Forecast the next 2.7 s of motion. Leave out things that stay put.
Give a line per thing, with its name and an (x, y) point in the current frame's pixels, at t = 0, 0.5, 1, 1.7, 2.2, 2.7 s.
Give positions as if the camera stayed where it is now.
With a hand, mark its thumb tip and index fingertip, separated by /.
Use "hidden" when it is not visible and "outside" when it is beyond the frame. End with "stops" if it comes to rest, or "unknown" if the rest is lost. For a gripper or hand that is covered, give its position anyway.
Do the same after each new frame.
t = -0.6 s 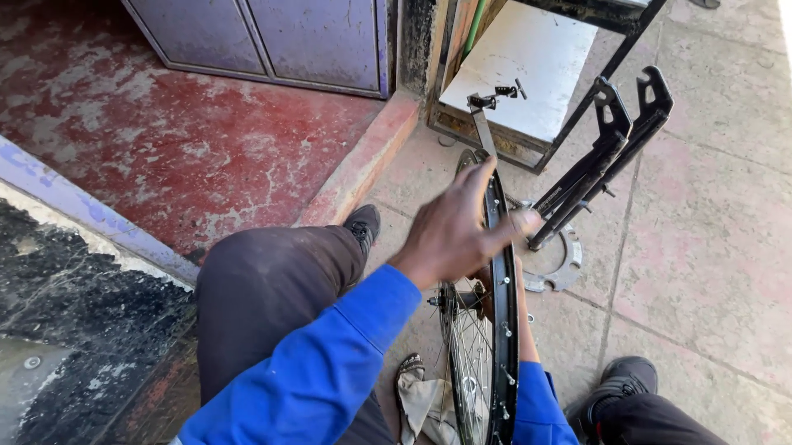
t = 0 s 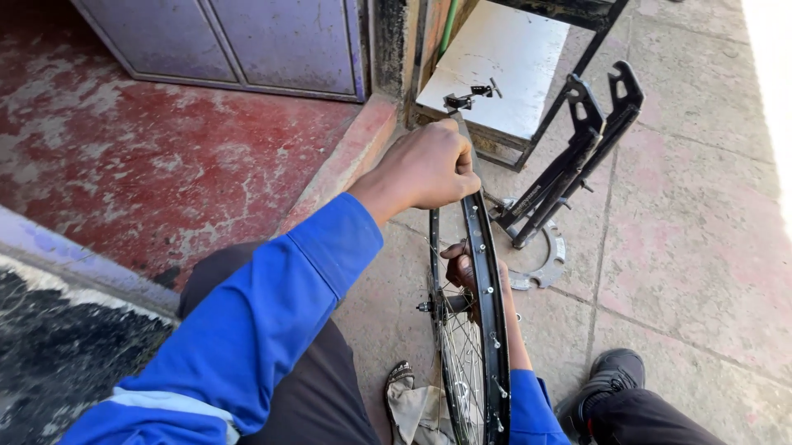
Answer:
left hand: (464, 177)/(457, 185) (472, 184)/(465, 183) (473, 181)/(458, 181) (498, 176)/(472, 197) (474, 196)/(458, 199) (475, 188)/(460, 193)

